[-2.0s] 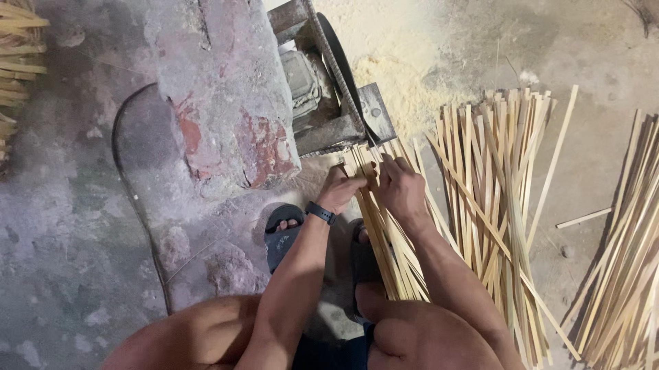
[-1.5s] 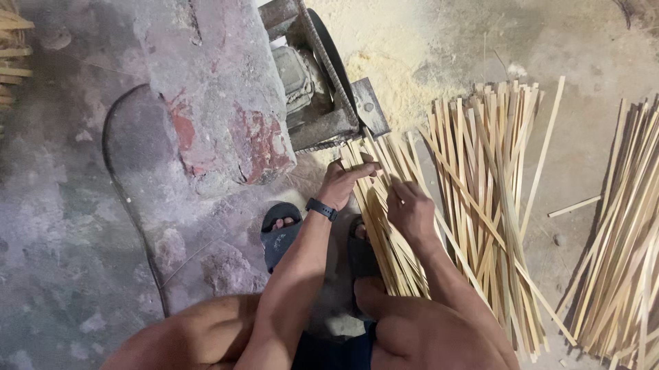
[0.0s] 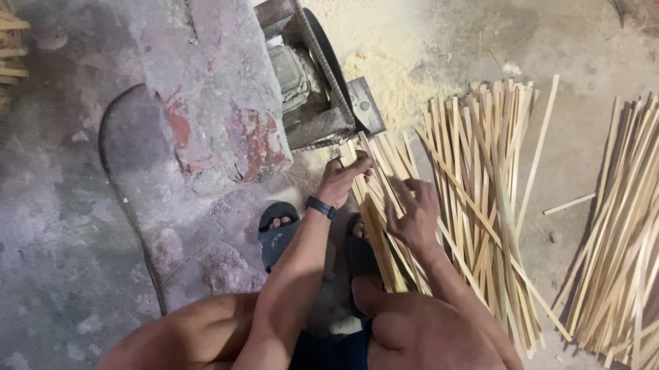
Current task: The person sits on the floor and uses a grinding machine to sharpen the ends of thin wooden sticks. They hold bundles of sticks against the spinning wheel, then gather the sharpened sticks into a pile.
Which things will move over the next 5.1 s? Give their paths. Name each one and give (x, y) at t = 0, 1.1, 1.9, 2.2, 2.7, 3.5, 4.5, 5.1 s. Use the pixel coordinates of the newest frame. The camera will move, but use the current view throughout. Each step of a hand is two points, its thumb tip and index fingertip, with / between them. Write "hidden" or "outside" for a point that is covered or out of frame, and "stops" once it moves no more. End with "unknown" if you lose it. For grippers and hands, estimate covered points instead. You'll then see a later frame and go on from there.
right hand: (395, 193)/(397, 180) (390, 175)/(387, 164) (388, 184)/(388, 176) (384, 173)/(384, 166) (380, 162)/(379, 157) (387, 170)/(384, 163) (402, 205)/(404, 194) (378, 161)/(375, 152)

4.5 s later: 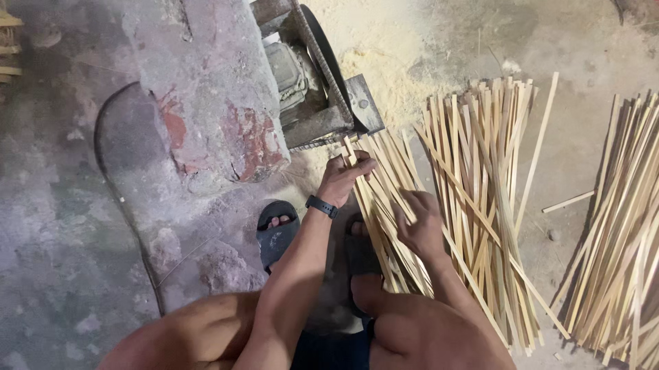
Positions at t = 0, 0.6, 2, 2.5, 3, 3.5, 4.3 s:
bundle of thin wooden sticks: (375, 222) (373, 223) (382, 225) (384, 225) (386, 229) (383, 232) (389, 226)
left hand: (371, 164)/(369, 161) (359, 170)/(363, 165) (376, 174)/(375, 172) (369, 179)/(373, 167) (375, 169)/(375, 161) (368, 163)/(368, 160) (379, 164)/(379, 157)
right hand: (401, 204)/(402, 193) (376, 160)/(373, 151) (388, 202)/(387, 192) (386, 169)/(380, 162) (397, 196)/(397, 179) (403, 191)/(404, 174) (402, 203)/(405, 191)

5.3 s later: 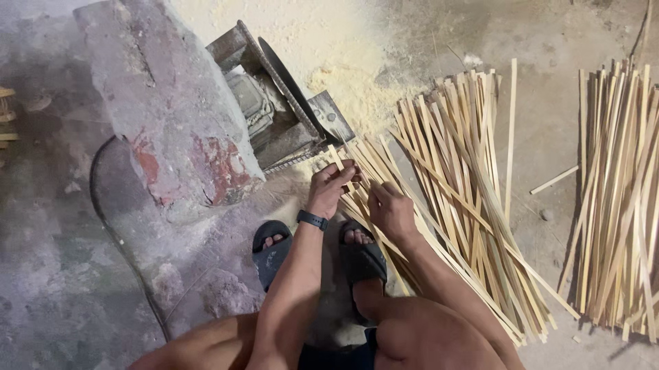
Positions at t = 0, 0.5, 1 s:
single thin wooden stick: hidden (389, 220) (400, 233)
right hand: (372, 190)/(370, 180) (362, 180)/(358, 170) (375, 200)/(374, 186)

